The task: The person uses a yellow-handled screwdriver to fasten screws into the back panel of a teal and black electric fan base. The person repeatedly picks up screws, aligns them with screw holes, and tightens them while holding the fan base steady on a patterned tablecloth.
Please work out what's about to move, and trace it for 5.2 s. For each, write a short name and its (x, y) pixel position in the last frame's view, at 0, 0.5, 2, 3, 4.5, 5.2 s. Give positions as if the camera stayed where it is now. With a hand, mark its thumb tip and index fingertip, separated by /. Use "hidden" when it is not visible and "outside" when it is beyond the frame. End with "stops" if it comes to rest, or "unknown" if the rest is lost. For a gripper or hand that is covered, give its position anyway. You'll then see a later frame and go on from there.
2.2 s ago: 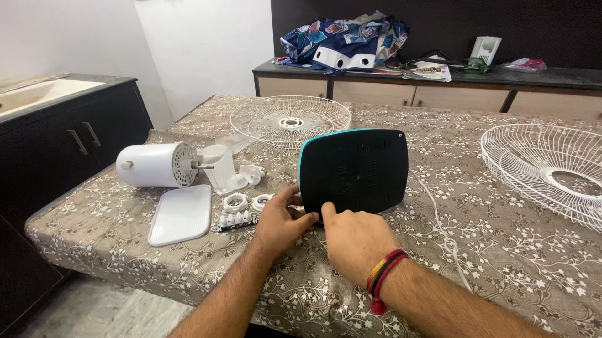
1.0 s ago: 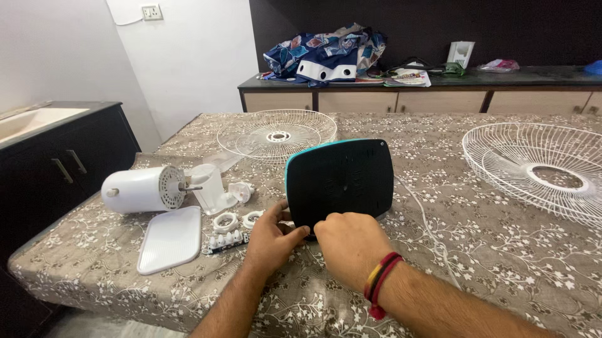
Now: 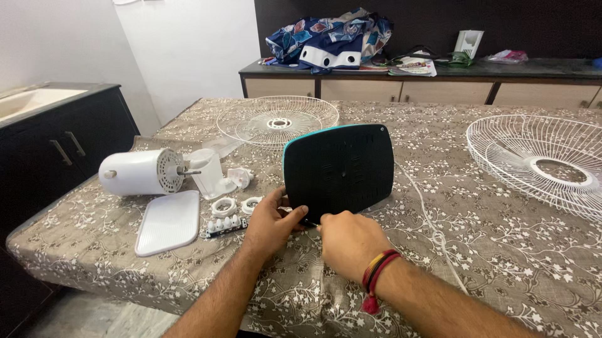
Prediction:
yellow-handled screwdriver: (318, 227) (318, 226) (334, 236) (321, 233) (322, 230) (315, 230)
right hand: (327, 235)/(334, 237) (332, 239)/(330, 234) (329, 239)/(327, 230) (328, 246)/(325, 240) (319, 229)/(328, 231) (317, 236)/(323, 230)

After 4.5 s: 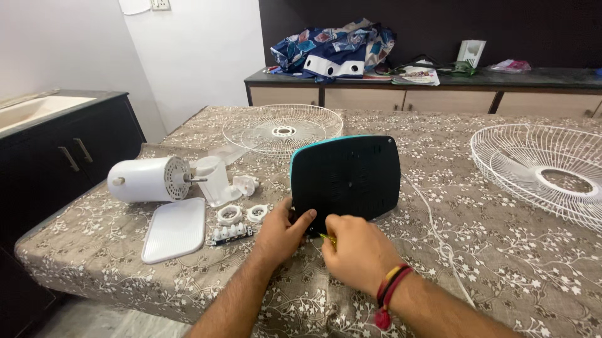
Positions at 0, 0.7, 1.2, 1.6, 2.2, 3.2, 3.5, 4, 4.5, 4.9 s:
right hand: (327, 238)/(335, 240) (324, 245)/(330, 239) (321, 231)/(332, 241) (332, 243)/(330, 243) (333, 254)/(330, 240) (329, 253)/(329, 250) (329, 259)/(332, 259) (322, 246)/(328, 245) (322, 238)/(327, 249) (322, 246)/(325, 243)

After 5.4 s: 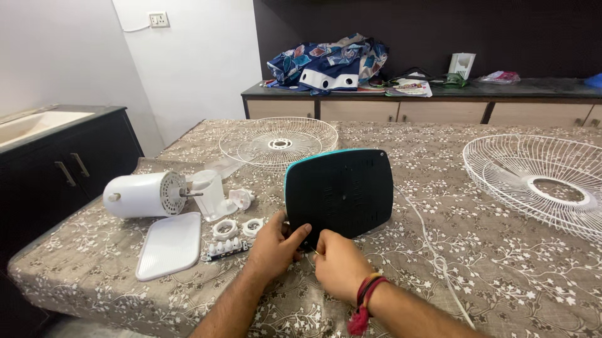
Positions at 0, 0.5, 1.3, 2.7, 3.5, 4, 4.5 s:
teal and black fan base: (340, 196) (342, 199) (341, 198) (341, 183) (348, 194) (340, 202) (341, 200)
yellow-handled screwdriver: (317, 253) (340, 243) (422, 210) (412, 222) (404, 229) (394, 230) (378, 244)
small metal screw: (307, 245) (308, 246) hidden (294, 155) (310, 156) (299, 165) (299, 163)
left hand: (308, 228)/(298, 223) (303, 220)/(302, 221) (312, 236)/(298, 212) (302, 205)/(293, 187) (319, 234)/(305, 209) (310, 238)/(303, 208) (301, 242)/(289, 203)
right hand: (314, 255)/(322, 257) (333, 255)/(331, 258) (409, 208)/(404, 207) (400, 223)/(392, 222) (384, 227)/(393, 230) (377, 226)/(392, 235) (375, 246)/(379, 246)

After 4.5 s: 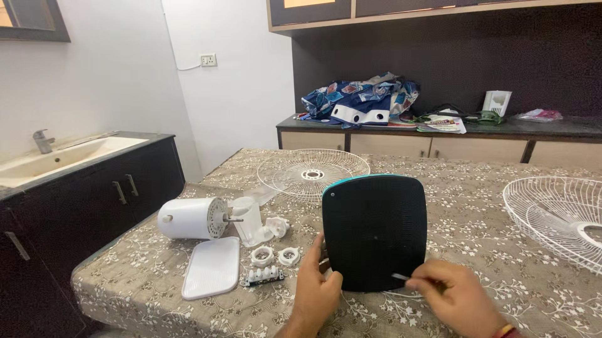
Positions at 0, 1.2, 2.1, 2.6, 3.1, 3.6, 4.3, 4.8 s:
yellow-handled screwdriver: (414, 281) (457, 279) stops
white plastic ring nut: (290, 255) (292, 254) (308, 250) stops
small metal screw: hidden hidden hidden hidden hidden (321, 269) (358, 296) (365, 289)
left hand: (334, 274)/(323, 233) (283, 265)/(292, 245) (284, 251)/(291, 249) (282, 258)/(289, 261) (284, 255)/(288, 253) (313, 279)/(306, 281) (357, 296)/(354, 299) (328, 271)/(317, 267)
right hand: (410, 283)/(413, 283) (372, 297)/(365, 287) (373, 297)/(367, 288) (372, 300)/(367, 291) (373, 298)/(367, 289) (380, 289)/(376, 282) (362, 306)/(359, 295) (365, 294)/(368, 296)

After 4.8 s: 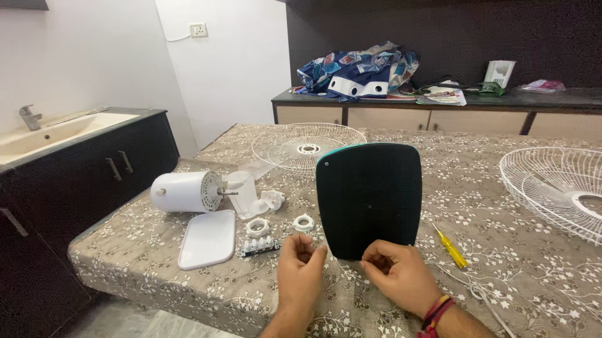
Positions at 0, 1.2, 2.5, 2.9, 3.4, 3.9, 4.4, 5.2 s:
yellow-handled screwdriver: (451, 247) (451, 247) (451, 247) (451, 247) (439, 239) (374, 250) (380, 276) hidden
small metal screw: (361, 260) (346, 265) (346, 260) (350, 261) hidden hidden hidden hidden
left hand: (324, 243)/(314, 239) (338, 243)/(329, 230) (341, 258)/(332, 232) (345, 260)/(334, 226) (343, 260)/(328, 228) (341, 257)/(336, 227) (341, 256)/(335, 228) (342, 262)/(335, 229)
right hand: (361, 264)/(364, 266) (350, 268)/(349, 267) (350, 264)/(349, 262) (357, 266)/(353, 261) (440, 247)/(440, 235) (377, 258)/(360, 242) (373, 279)/(366, 273) (364, 276)/(359, 265)

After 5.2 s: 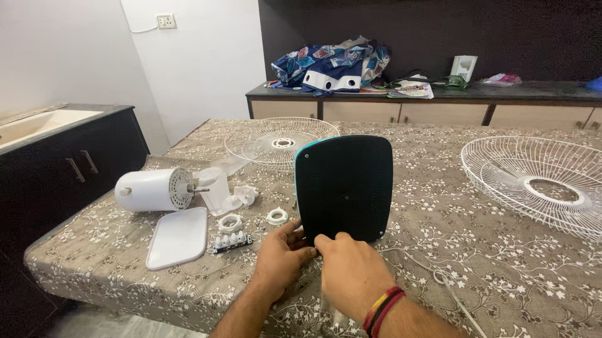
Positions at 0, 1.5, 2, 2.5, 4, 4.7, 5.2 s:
right hand: (331, 263)/(327, 254) (338, 257)/(338, 250) (341, 261)/(341, 253) (339, 258)/(337, 249) (333, 262)/(339, 262) (332, 259)/(343, 252) (336, 257)/(339, 252)

